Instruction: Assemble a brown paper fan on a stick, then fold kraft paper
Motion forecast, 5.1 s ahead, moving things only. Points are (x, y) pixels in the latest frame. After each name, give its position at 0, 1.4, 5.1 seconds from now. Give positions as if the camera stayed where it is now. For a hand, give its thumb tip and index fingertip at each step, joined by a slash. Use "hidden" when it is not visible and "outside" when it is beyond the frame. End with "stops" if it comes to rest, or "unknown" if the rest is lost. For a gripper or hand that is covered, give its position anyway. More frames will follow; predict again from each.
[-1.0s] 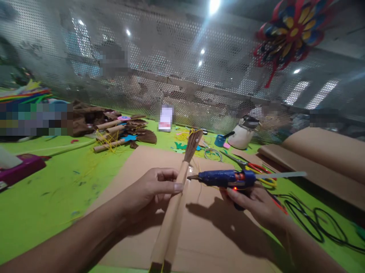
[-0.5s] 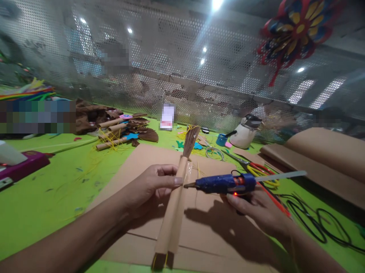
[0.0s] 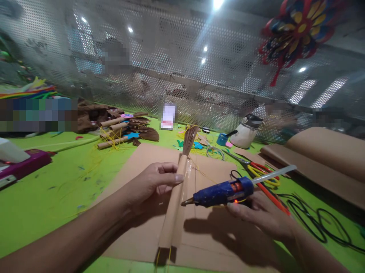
blue hot glue gun: (224, 193) (225, 194) (226, 206)
right hand: (229, 207)/(229, 212) (226, 208)/(225, 214) (227, 222)/(213, 210)

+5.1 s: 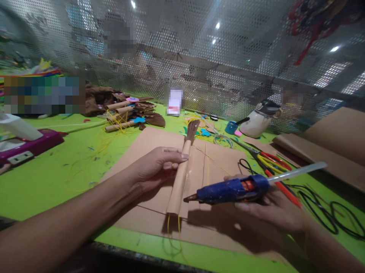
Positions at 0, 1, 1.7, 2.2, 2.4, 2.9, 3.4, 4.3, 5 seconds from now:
blue hot glue gun: (233, 190) hidden (233, 189) (233, 190) (234, 186) (233, 192) (233, 179) (235, 190) (232, 188)
left hand: (189, 161)/(189, 160) (189, 161)/(190, 160) (190, 161)/(189, 160) (189, 161)/(189, 160) (189, 161)/(189, 161) (189, 160)/(189, 158) (188, 158)/(186, 156) (186, 155)/(177, 156) (186, 155)/(180, 154)

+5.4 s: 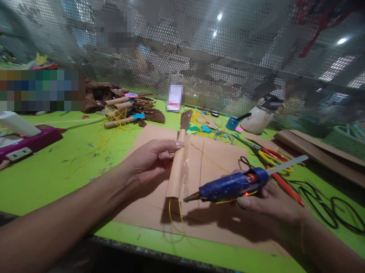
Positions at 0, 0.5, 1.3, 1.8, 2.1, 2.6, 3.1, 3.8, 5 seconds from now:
small broom with kraft paper handle: (179, 160) (177, 159) (177, 157) (178, 158) (178, 159) (178, 159) (178, 161) (179, 163) (182, 169)
blue hot glue gun: (234, 186) (238, 182) (230, 185) (230, 183) (229, 172) (230, 177) (232, 167) (229, 170) (231, 156)
right hand: (236, 200)/(224, 195) (240, 198)/(228, 194) (235, 201)/(221, 198) (233, 195)/(222, 195) (230, 186)/(224, 189) (236, 192)/(228, 195) (236, 181)/(225, 181) (229, 183)/(225, 183) (227, 166)/(227, 172)

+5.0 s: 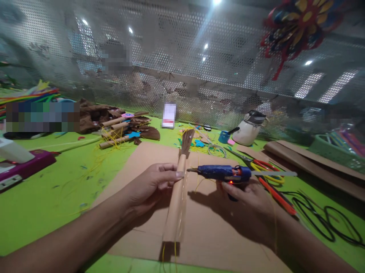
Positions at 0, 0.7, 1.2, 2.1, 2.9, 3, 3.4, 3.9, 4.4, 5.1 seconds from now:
small broom with kraft paper handle: (177, 190) (179, 192) (179, 191) (177, 190) (177, 189) (177, 188) (176, 187) (176, 188) (175, 187) (173, 180)
blue hot glue gun: (224, 173) (225, 171) (226, 168) (228, 169) (226, 169) (226, 170) (224, 171) (225, 168) (223, 174) (231, 164)
left hand: (186, 177)/(187, 176) (188, 181)/(191, 176) (189, 180)/(193, 171) (187, 177)/(193, 169) (187, 177)/(195, 165) (186, 177)/(194, 165) (185, 177)/(194, 164) (184, 178)/(194, 163) (183, 176)/(192, 164) (180, 173)/(182, 165)
right hand: (220, 183)/(221, 189) (223, 183)/(222, 188) (224, 176)/(225, 188) (225, 177)/(226, 190) (223, 178)/(221, 187) (224, 178)/(220, 188) (221, 181)/(219, 188) (223, 177)/(219, 185) (221, 182)/(217, 191) (228, 175)/(222, 181)

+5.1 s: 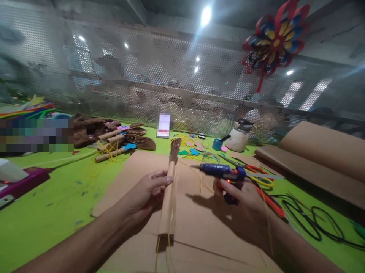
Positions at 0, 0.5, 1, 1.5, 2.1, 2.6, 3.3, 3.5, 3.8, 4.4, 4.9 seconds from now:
small broom with kraft paper handle: (169, 190) (172, 195) (175, 196) (165, 213) (165, 225) (166, 222) (168, 219) (169, 218) (168, 216) (171, 215) (168, 215)
blue hot glue gun: (223, 172) (217, 174) (219, 180) stops
left hand: (176, 183)/(177, 175) (181, 188)/(175, 180) (188, 195)/(177, 190) (174, 217)/(175, 216) (171, 250)/(179, 240) (177, 233)/(174, 237) (174, 221)/(180, 222) (173, 218)/(178, 222) (174, 216)/(177, 221) (173, 213)/(177, 212) (173, 209)/(174, 214)
right hand: (220, 183)/(216, 189) (226, 182)/(218, 171) (189, 226)/(190, 216) (192, 232)/(191, 238) (192, 235)/(195, 246) (194, 250)/(190, 244) (201, 246)/(194, 237) (201, 237)/(194, 235) (201, 232)/(195, 232) (202, 233)/(203, 235) (200, 230)/(204, 239)

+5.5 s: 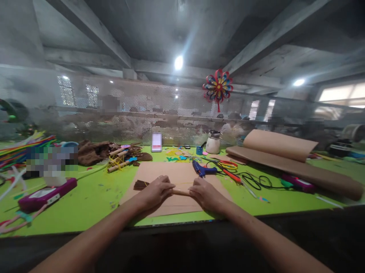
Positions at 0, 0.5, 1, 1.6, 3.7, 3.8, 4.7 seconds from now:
left hand: (175, 190)/(177, 191) (175, 187)/(175, 192) (171, 187)/(171, 192) (168, 187)/(170, 188) (163, 194)/(163, 196) (163, 193)/(164, 192) (164, 194)/(167, 191)

